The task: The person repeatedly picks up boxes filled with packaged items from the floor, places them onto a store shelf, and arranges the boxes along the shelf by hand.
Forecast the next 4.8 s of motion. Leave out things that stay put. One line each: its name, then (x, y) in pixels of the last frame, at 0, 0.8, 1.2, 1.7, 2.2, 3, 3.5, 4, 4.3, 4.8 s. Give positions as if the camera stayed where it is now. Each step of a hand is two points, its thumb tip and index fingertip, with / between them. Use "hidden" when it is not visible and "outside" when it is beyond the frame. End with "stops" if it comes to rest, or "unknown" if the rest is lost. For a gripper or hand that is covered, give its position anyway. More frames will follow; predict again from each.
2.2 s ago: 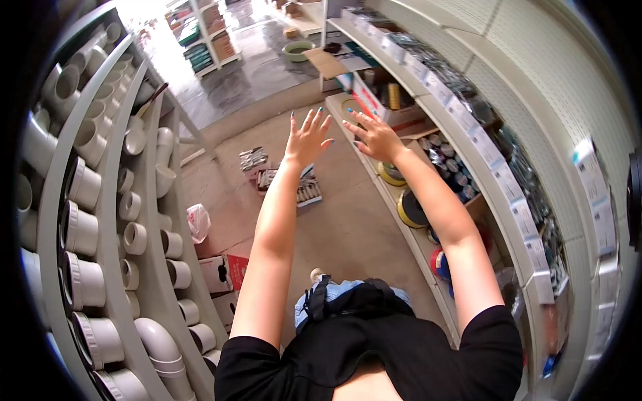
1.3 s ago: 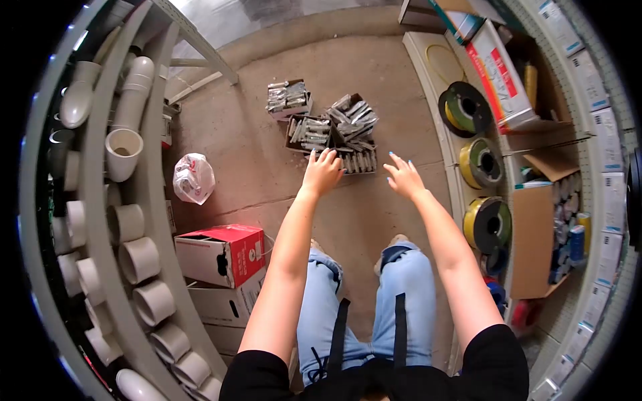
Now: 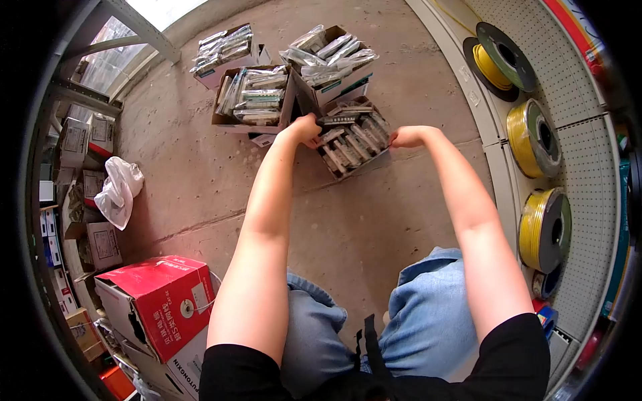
white cardboard box of teal-edged packets: (352, 138) (358, 140) (361, 146) (365, 149) (364, 151) (365, 151) (364, 152) (364, 152) (362, 154) (405, 124)
left hand: (317, 130)/(316, 123) (317, 147)/(314, 151) (336, 119)/(328, 106) (348, 140)/(330, 142) (332, 126)/(324, 122) (340, 143)/(333, 148) (341, 146)/(336, 148) (337, 143)/(334, 147) (332, 141)/(334, 148) (306, 80)/(314, 104)
right hand: (392, 150)/(390, 148) (402, 139)/(399, 134) (390, 135)/(391, 140) (389, 139)/(396, 124) (404, 160)/(396, 151) (390, 150)/(390, 150) (409, 141)/(407, 135) (388, 147)/(392, 137) (394, 146)/(395, 140) (527, 125)/(505, 106)

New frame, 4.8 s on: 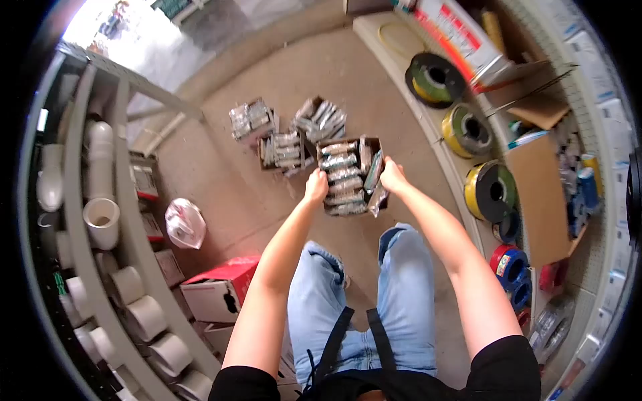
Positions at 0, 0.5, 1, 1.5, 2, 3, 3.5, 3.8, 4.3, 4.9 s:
white cardboard box of teal-edged packets: (350, 176) (582, 51) hidden hidden hidden hidden hidden hidden hidden hidden
left hand: (320, 171)/(323, 174) outside/(386, 35) unknown
right hand: (385, 170)/(383, 161) (577, 75)/(557, 68) unknown

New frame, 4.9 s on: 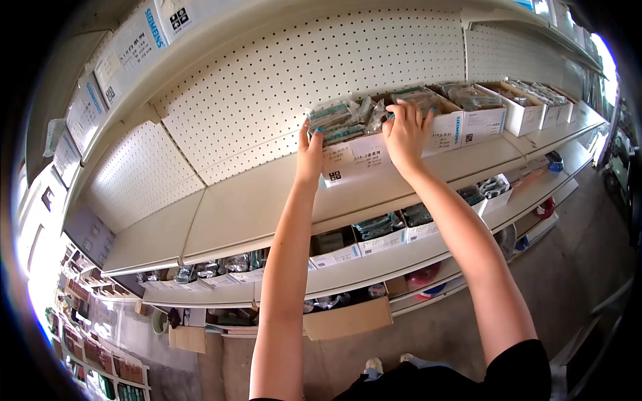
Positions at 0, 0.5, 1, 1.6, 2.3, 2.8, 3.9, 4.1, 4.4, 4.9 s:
white cardboard box of teal-edged packets: (350, 138) (347, 141) (346, 136) (350, 130) (357, 126) stops
white cardboard box of silvery packets: (286, 395) (286, 395) (286, 395) (286, 395) (286, 395) (286, 395) (273, 392) (266, 389) (260, 389) (258, 392)
left hand: (316, 130)/(310, 120) (329, 141)/(303, 122) (334, 153)/(309, 132) (327, 165)/(307, 140) (205, 379)/(204, 378) outside outside outside (260, 400)/(261, 400) (261, 399)/outside
right hand: (390, 118)/(392, 109) (379, 123)/(377, 107) (352, 152)/(345, 129) (356, 150)/(345, 129) (196, 380)/(187, 379) (264, 393)/(263, 393) (273, 380)/(273, 382) (269, 379)/(268, 380) (267, 380)/(268, 381) (270, 389)/(271, 389)

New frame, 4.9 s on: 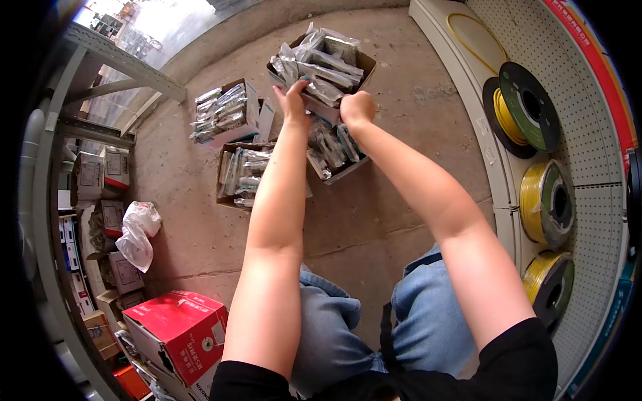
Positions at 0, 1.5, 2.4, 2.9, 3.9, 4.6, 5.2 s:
white cardboard box of silvery packets: (322, 70) (320, 84) hidden hidden hidden hidden hidden
left hand: (302, 82)/(275, 84) (275, 83)/(295, 78) unknown
right hand: (349, 100)/(348, 103) (368, 64)/(345, 69) unknown

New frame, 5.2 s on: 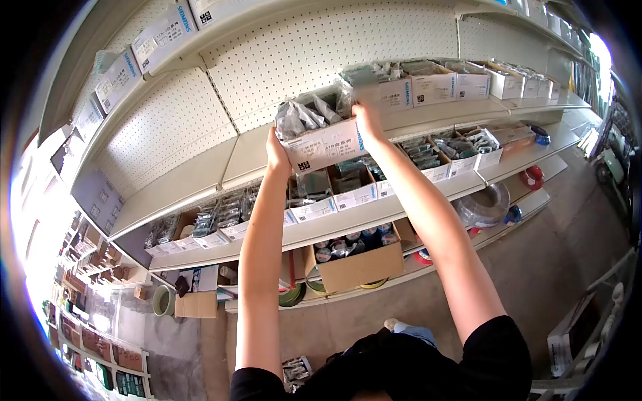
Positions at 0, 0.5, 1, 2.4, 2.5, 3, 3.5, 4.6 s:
white cardboard box of silvery packets: (319, 130) (316, 126) (315, 122) (316, 112) (315, 112) (313, 110) (318, 106) (321, 95)
left hand: (272, 124)/(291, 118) (273, 117)/(286, 113) (274, 113)/(287, 109) (315, 115)/(282, 98) (315, 115)/(283, 102) (313, 114)/(288, 114) (309, 114)/(288, 114) (238, 272)/(227, 250)
right hand: (351, 109)/(347, 104) (353, 96)/(353, 92) (353, 92)/(349, 88) (343, 81)/(359, 71) (345, 84)/(359, 71) (342, 86)/(358, 70) (309, 105)/(306, 90) (238, 251)/(224, 241)

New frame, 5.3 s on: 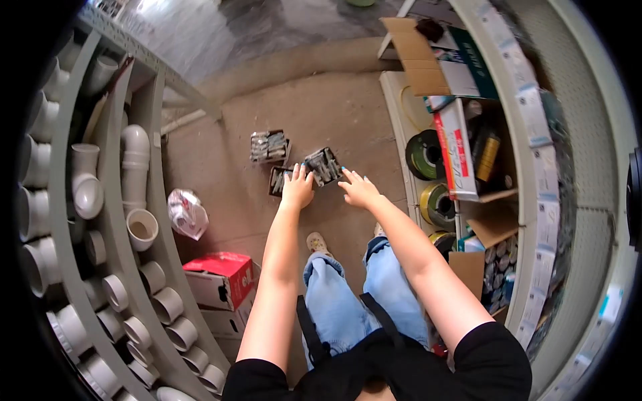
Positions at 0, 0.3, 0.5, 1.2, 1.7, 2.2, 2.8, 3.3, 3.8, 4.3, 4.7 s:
white cardboard box of dark grey packets: (323, 166) (323, 166) (323, 166) (323, 166) (324, 163) (337, 156) (339, 142) (382, 116) (491, 135) (619, 234) hidden
left hand: (310, 192)/(310, 172) (318, 194)/(312, 178) (320, 191)/(315, 179) (316, 174)/(311, 168) (321, 167)/(309, 167) (328, 166)/(319, 157) (313, 181)/(305, 150) (356, 150)/(355, 138) (463, 172)/(474, 164) (608, 262)/(618, 249) unknown
right hand: (347, 197)/(341, 183) (348, 190)/(340, 177) (350, 185)/(344, 174) (338, 167)/(341, 159) (341, 162)/(339, 157) (355, 158)/(355, 153) (377, 135)/(371, 127) (439, 99)/(424, 88) (545, 122)/(542, 102) unknown

